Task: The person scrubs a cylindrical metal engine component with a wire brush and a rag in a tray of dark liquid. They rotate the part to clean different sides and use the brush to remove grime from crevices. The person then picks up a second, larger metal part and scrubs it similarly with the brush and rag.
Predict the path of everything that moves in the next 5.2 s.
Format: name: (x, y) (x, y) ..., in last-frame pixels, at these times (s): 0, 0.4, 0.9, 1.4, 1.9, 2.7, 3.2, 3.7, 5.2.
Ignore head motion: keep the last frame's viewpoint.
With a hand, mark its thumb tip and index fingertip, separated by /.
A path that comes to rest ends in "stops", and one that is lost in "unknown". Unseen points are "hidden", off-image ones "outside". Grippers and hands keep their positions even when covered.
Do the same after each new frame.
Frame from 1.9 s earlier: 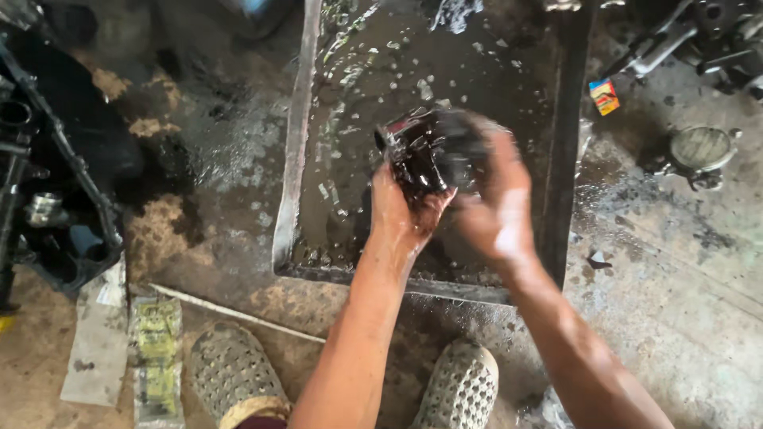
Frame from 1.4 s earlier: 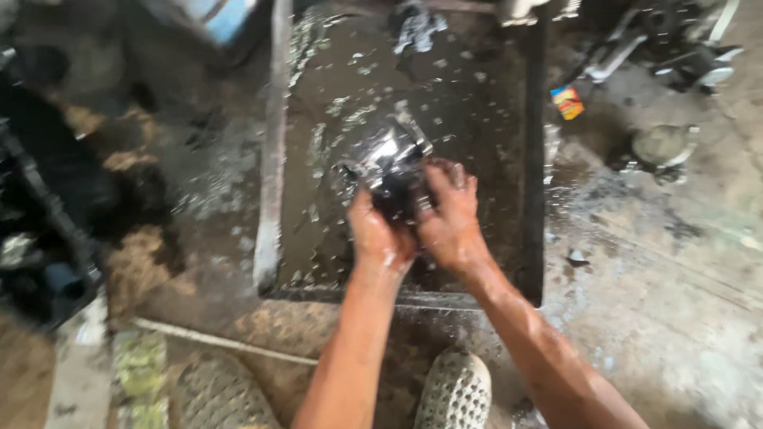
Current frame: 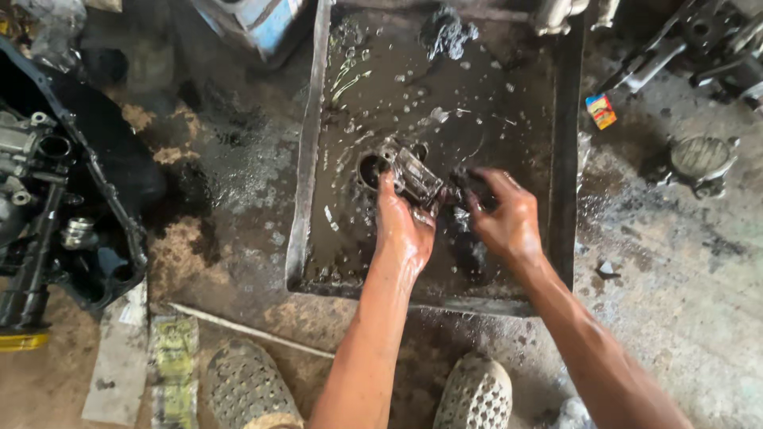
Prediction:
cylindrical metal engine housing: (402, 172) (396, 161) (404, 165) (422, 166) (447, 152) (480, 38) (488, 92) (492, 81) (494, 81)
dark oily scrubbing rag: (470, 191) (434, 185) (455, 166) (515, 139) (483, 112) (649, 72) (527, 117) (532, 95) (577, 100)
left hand: (386, 167)/(414, 156) (394, 161)/(415, 153) (428, 175)/(388, 157) (445, 209)/(393, 131) (457, 189)/(435, 163) (504, 68)/outside (487, 126)/(480, 79) (489, 118)/(475, 107) (509, 88)/(485, 72)
right hand: (471, 197)/(474, 170) (441, 194)/(438, 173) (456, 187)/(448, 158) (510, 124)/(510, 103) (486, 106)/(492, 96) outside/(651, 2) (558, 81)/(510, 112) (553, 85)/(523, 94) (549, 90)/(552, 57)

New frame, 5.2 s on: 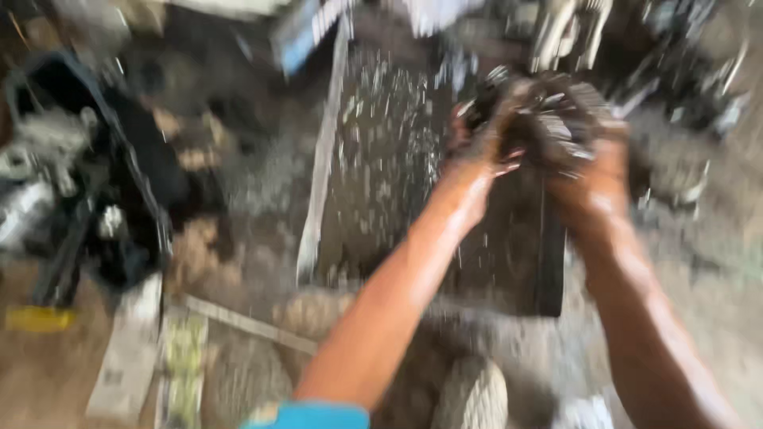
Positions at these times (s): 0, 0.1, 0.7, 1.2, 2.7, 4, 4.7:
cylindrical metal engine housing: (495, 110) (496, 80) (402, 149) (407, 196) hidden (178, 112) (178, 112)
dark oily scrubbing rag: (563, 125) (596, 108) (516, 154) (456, 193) (719, 244) (517, 197) (499, 195)
round metal pump with flange: (674, 176) (674, 176) (674, 176) (674, 176) (674, 176) (422, 211) (424, 220)
left hand: (507, 114)/(487, 103) (522, 96)/(503, 73) (481, 139)/(474, 134) (440, 174)/(441, 177) (405, 151)/(380, 131) (368, 201)/(410, 181) (370, 199)/(420, 188)
right hand: (540, 117)/(542, 91) (566, 105)/(572, 82) (509, 195)/(504, 185) (461, 169)/(456, 157) (724, 224)/(724, 225) (493, 196)/(512, 180) (498, 216)/(496, 182)

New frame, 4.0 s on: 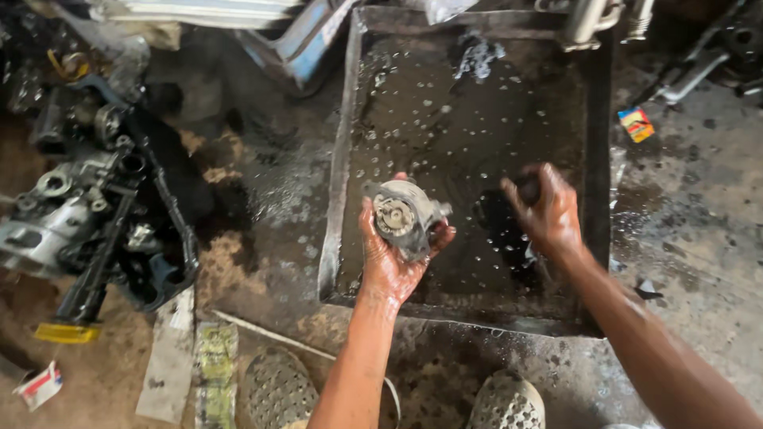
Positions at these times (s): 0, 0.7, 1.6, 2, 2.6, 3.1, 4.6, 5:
dark oily scrubbing rag: (527, 188) (505, 184) (524, 182) stops
round metal pump with flange: (405, 217) (416, 233) (406, 236) (423, 250) (416, 261) (398, 258) (433, 257) (445, 254)
flat metal scraper blade: hidden hidden hidden hidden hidden hidden (539, 268) (527, 258)
left hand: (360, 204)/(404, 180) (362, 202)/(416, 186) (382, 210)/(436, 216) (374, 218)/(440, 224) (372, 233)/(419, 236) (359, 233)/(400, 234) (411, 232)/(446, 244) (425, 233)/(464, 238)
right hand: (500, 189)/(521, 170) (510, 208)/(505, 172) (482, 263)/(496, 224) (449, 216)/(455, 180) (447, 256)/(449, 218) (447, 282)/(440, 247) (524, 272)/(517, 261) (526, 267)/(527, 259)

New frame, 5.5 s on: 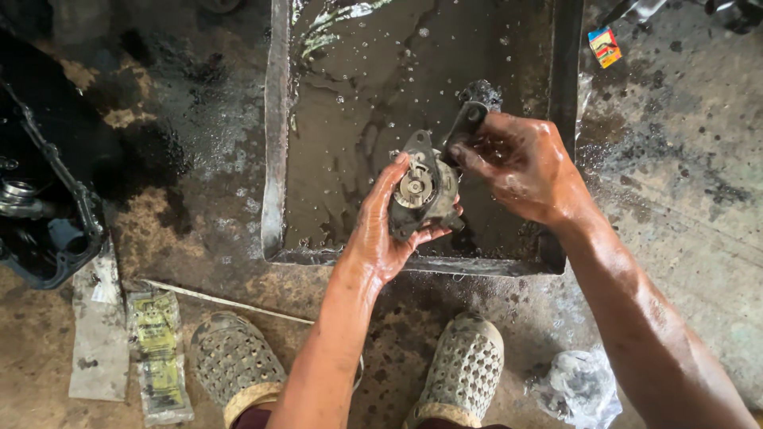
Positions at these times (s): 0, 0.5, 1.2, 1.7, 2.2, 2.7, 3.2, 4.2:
round metal pump with flange: (424, 188) (425, 189) (439, 185) (435, 177) (446, 188) (443, 192) (437, 178) (422, 174)
flat metal scraper blade: (463, 131) (462, 133) (490, 118) (480, 138) (497, 109) (496, 148) (502, 141) (476, 186)
left hand: (397, 163)/(429, 160) (398, 163)/(419, 155) (415, 161)/(431, 146) (416, 147)/(437, 141) (427, 153)/(443, 150) (423, 160)/(439, 153) (399, 149)/(433, 140) (383, 149)/(415, 133)
right hand: (465, 153)/(462, 146) (461, 158)/(466, 164) (476, 143)/(481, 145) (475, 150)/(478, 143) (478, 136)/(482, 125) (481, 156)/(486, 147) (480, 170)/(483, 169) (466, 191)/(471, 194)

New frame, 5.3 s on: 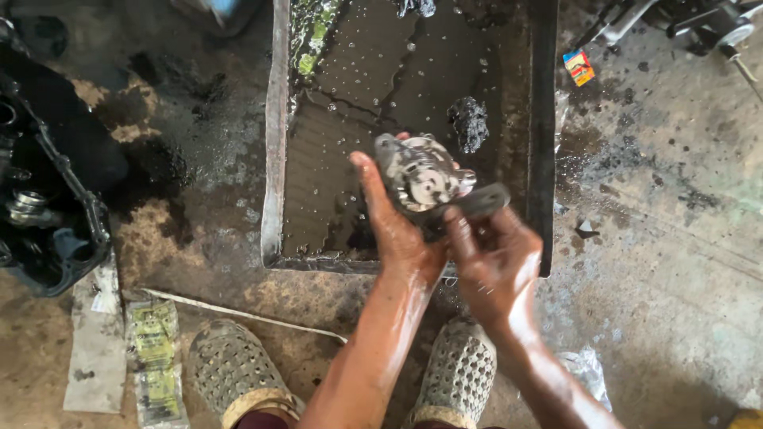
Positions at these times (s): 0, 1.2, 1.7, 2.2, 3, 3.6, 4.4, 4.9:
round metal pump with flange: (423, 179) (409, 180) (425, 175) (424, 177) (437, 182) (463, 209) (460, 198) (445, 198)
flat metal scraper blade: (470, 206) (493, 216) (472, 209) (470, 215) (518, 181) (503, 141) (518, 135) (577, 128)
left hand: (351, 160)/(407, 139) (344, 162)/(392, 134) (359, 159)/(407, 137) (357, 173)/(405, 136) (375, 157)/(435, 141) (424, 153)/(459, 157) (423, 156)/(442, 151) (402, 168)/(441, 153)
right hand: (456, 210)/(455, 210) (472, 228)/(468, 222) (449, 223)/(444, 219) (460, 223)/(451, 229) (496, 189)/(489, 182) (485, 152)/(479, 156) (509, 155)/(508, 161) (548, 149)/(541, 151)

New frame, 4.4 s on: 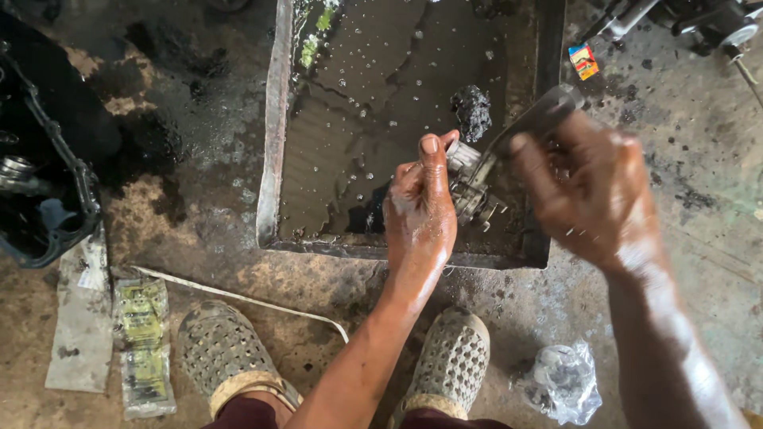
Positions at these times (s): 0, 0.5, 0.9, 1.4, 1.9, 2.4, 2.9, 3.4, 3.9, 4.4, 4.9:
round metal pump with flange: (469, 185) (452, 185) (443, 203) (459, 212) (479, 210) (482, 209) (477, 216) (473, 216) (475, 212) (467, 215) (457, 202)
flat metal scraper blade: (533, 122) (594, 116) (539, 168) (561, 159) (569, 166) (580, 156) (550, 174) (545, 177) (552, 177) (541, 168) (536, 159)
left hand: (435, 139)/(452, 137) (411, 152)/(449, 140) (395, 169)/(453, 158) (450, 210)/(464, 155) (485, 231)/(488, 163) (483, 242)/(492, 164) (483, 244)/(495, 164) (475, 240)/(488, 161) (476, 240)/(486, 163) (470, 231)/(479, 160) (408, 160)/(457, 133)
right hand: (522, 142)/(521, 148) (563, 136)/(555, 139) (530, 184)/(520, 178) (540, 175)/(533, 173) (545, 180)/(540, 175) (555, 173)/(545, 167) (533, 185)/(531, 173) (535, 187)/(529, 181) (537, 192)/(525, 192) (524, 189)/(511, 185) (521, 176)/(509, 168)

